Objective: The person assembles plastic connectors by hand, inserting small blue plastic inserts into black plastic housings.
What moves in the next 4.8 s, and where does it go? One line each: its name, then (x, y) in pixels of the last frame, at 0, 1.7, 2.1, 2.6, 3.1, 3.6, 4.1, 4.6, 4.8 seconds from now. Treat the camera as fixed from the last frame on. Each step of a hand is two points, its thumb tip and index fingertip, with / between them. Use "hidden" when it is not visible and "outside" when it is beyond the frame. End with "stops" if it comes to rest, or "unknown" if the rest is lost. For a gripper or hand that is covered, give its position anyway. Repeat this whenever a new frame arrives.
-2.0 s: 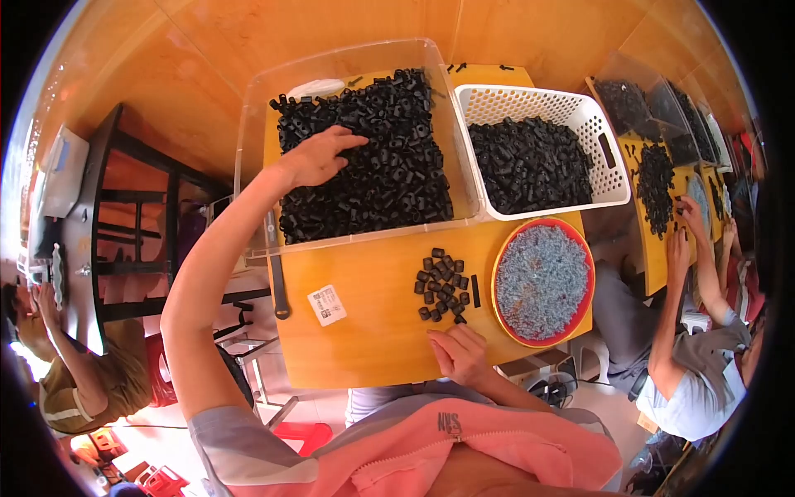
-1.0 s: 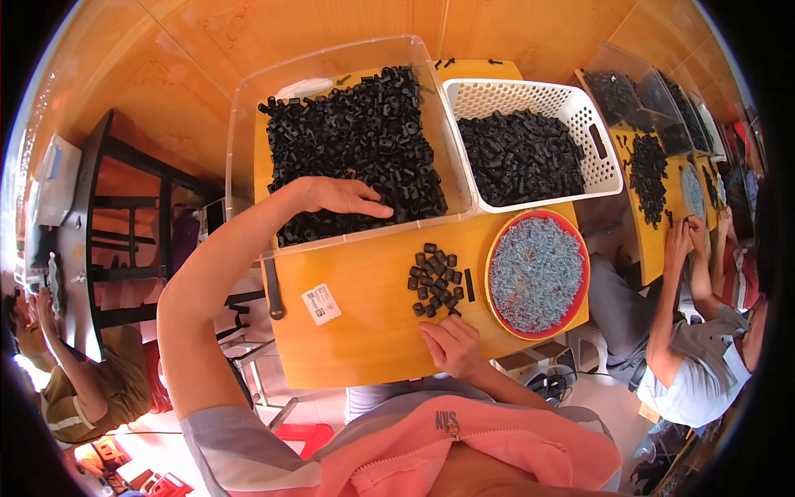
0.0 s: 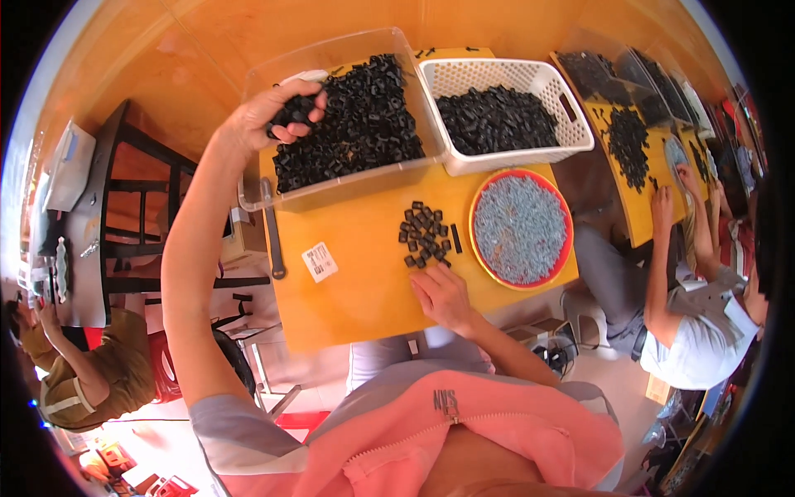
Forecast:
black plastic housing: hidden hidden hidden hidden (442, 269) (425, 314) (395, 308) (401, 309) (402, 312)
left hand: (317, 85)/(316, 104) (408, 252)/(411, 237) (352, 281)/(352, 266) (368, 298)/(369, 285) (369, 299)/(370, 287) (419, 314)/(422, 303) (387, 311)/(390, 303) (393, 311)/(396, 304) (394, 314)/(398, 307)
right hand: (418, 283)/(417, 278) (441, 249)/(441, 247) (447, 255)/(446, 252) (436, 265)/(438, 256) (444, 274)/(444, 269) (437, 318)/(433, 315) (436, 295)/(439, 288) (500, 244)/(501, 241) (497, 231)/(499, 227)

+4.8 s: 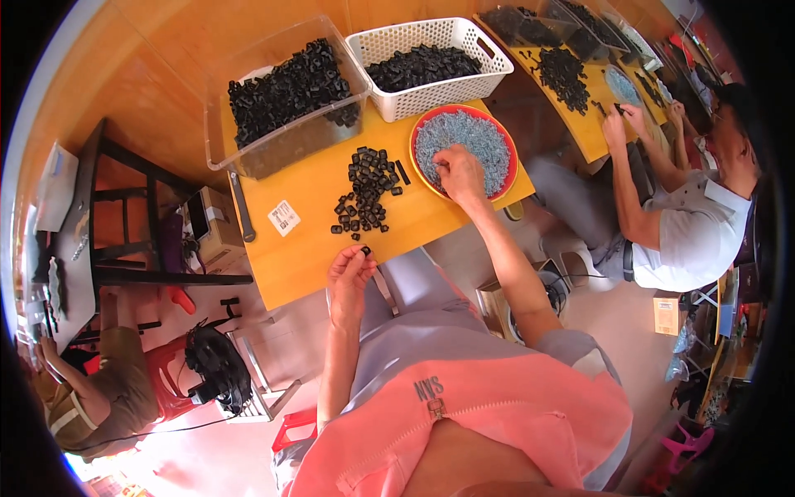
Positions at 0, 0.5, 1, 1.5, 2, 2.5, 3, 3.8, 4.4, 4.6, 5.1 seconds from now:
black plastic housing: (365, 250) (366, 250) (365, 248) (366, 249) (391, 208) (408, 182) (422, 160) (425, 159) (425, 156) stops
small blue insert: hidden hidden (446, 160) (449, 157) (447, 159) (444, 157) (446, 156) (446, 154) (447, 154) (441, 161) (424, 182)
left hand: (358, 253)/(361, 247) (359, 253)/(363, 247) (358, 251)/(362, 246) (358, 253)/(362, 246) (382, 205)/(389, 198) (437, 156)/(442, 154) (442, 156)/(443, 155) (442, 152)/(442, 155) (442, 148)/(441, 165) (438, 148)/(438, 168) (439, 145)/(437, 153)
right hand: (442, 163)/(442, 159) (452, 151)/(455, 155) (453, 158)/(450, 152) (454, 159)/(452, 152) (454, 159)/(452, 152) (450, 159)/(448, 153) (454, 158)/(450, 152) (447, 157)/(458, 137) (454, 157)/(462, 133) stops

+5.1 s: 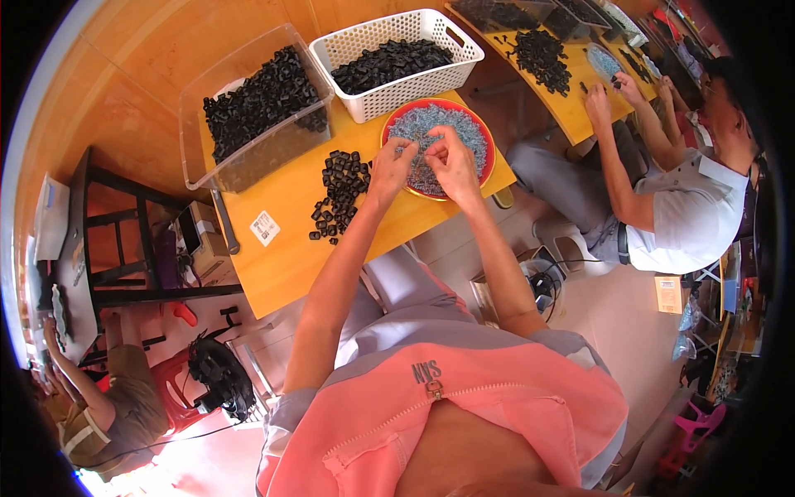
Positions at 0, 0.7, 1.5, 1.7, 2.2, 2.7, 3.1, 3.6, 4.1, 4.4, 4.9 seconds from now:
black plastic housing: (399, 150) (357, 233) (356, 245) (359, 246) (371, 256) (351, 253) (350, 255) (357, 251) stops
black plastic connector piece: (359, 232) (359, 232) (359, 232) (359, 232) (359, 232) (362, 231) (361, 239) (360, 251) stops
small blue insert: (396, 182) (370, 219) (353, 237) (355, 238) hidden hidden hidden hidden hidden hidden hidden
left hand: (411, 142)/(411, 151) (357, 238)/(354, 219) (345, 244)/(345, 236) (350, 247)/(351, 238) (364, 259)/(365, 251) (343, 257)/(344, 252) (342, 259)/(343, 253) (350, 256)/(350, 247) (354, 257)/(352, 248) stops
right hand: (429, 157)/(433, 135) (381, 219)/(377, 196) (367, 245)/(360, 230) (370, 247)/(363, 231) (375, 254)/(376, 247) (364, 234)/(368, 223) (374, 233)/(373, 224) (366, 245)/(360, 242) (366, 245)/(362, 241) stops

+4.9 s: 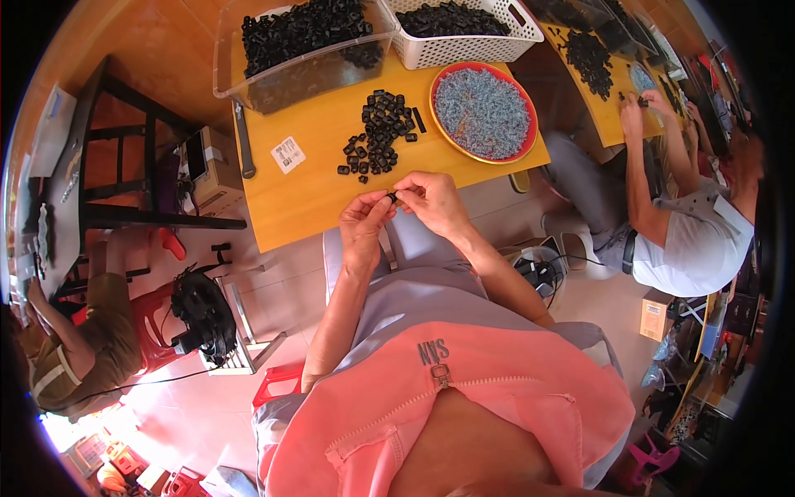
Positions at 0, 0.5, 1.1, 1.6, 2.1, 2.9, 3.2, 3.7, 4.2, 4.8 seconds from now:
left hand: (386, 200)/(384, 192) (388, 199)/(386, 193) (390, 192)/(388, 189) (391, 188)/(393, 187) (392, 191)/(393, 189) (391, 191)/(393, 190) (390, 188)/(392, 187) (383, 190)/(384, 185) (355, 183)/(353, 179) (343, 174)/(335, 171)
right hand: (399, 193)/(396, 190) (399, 192)/(399, 192) (401, 196)/(400, 185) (405, 192)/(404, 177) (408, 195)/(405, 179) (406, 198)/(396, 179) (405, 194)/(402, 177) (437, 8)/outside (472, 132)/(474, 122) (474, 140)/(472, 131)

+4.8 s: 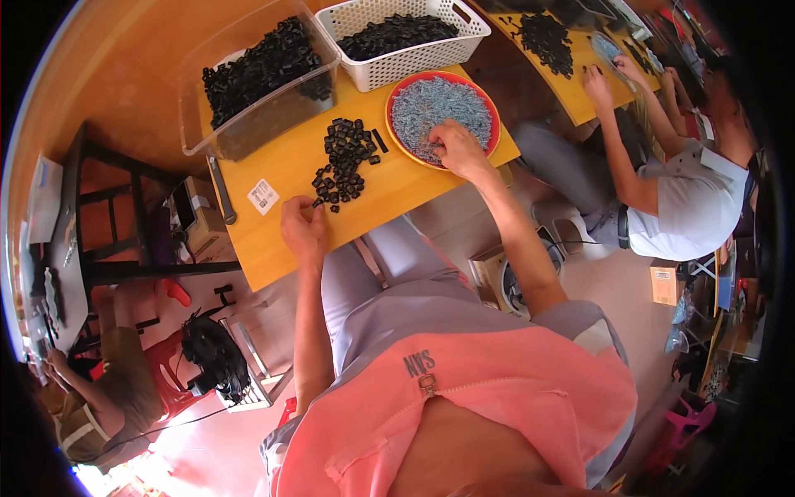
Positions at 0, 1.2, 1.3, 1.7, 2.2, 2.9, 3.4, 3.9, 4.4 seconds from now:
black plastic housing: (317, 203) (309, 210) (309, 210) (314, 214) (345, 219) (324, 235) (323, 234) (343, 224) (351, 228)
black plastic connector piece: (334, 209) (334, 209) (334, 209) (334, 209) (334, 209) (335, 209) (341, 215) (348, 222) (356, 227)
small blue insert: hidden hidden hidden (418, 157) (348, 213) hidden hidden hidden hidden
left hand: (318, 206)/(310, 204) (311, 213)/(305, 213) (311, 213)/(306, 212) (316, 218)/(311, 214) (344, 224)/(341, 214) (325, 239)/(321, 232) (321, 238)/(318, 231) (339, 229)/(337, 221) (349, 231)/(347, 224)
right hand: (440, 148)/(437, 140) (451, 114)/(449, 114) (453, 111)/(451, 111) (424, 147)/(421, 147) (355, 214)/(355, 213) (343, 214)/(345, 208) (342, 207)/(341, 204) (354, 217)/(351, 216) (362, 222)/(360, 221)

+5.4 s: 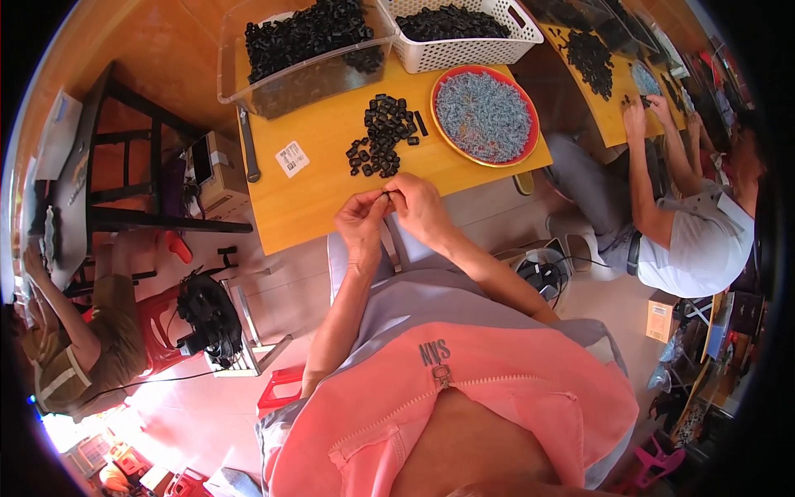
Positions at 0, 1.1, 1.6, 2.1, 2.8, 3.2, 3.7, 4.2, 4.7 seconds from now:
black plastic housing: (354, 171) (354, 171) (354, 171) (368, 169) (358, 179) (373, 185) (368, 189) (374, 194) (344, 200)
left hand: (382, 197)/(381, 193) (369, 193)/(374, 194) (367, 191)/(363, 185) (371, 174)/(367, 164) (350, 176)/(358, 178) (362, 182)/(372, 183) (361, 187)/(369, 180) (369, 195)/(368, 189) (338, 204)/(338, 198)
right hand: (395, 193)/(391, 188) (401, 169)/(397, 156) (461, 91)/(458, 82) (479, 137)/(479, 131) (476, 124)/(477, 122) (390, 184)/(388, 179) (393, 184)/(390, 179) (383, 190)/(383, 186) (357, 166)/(363, 165)

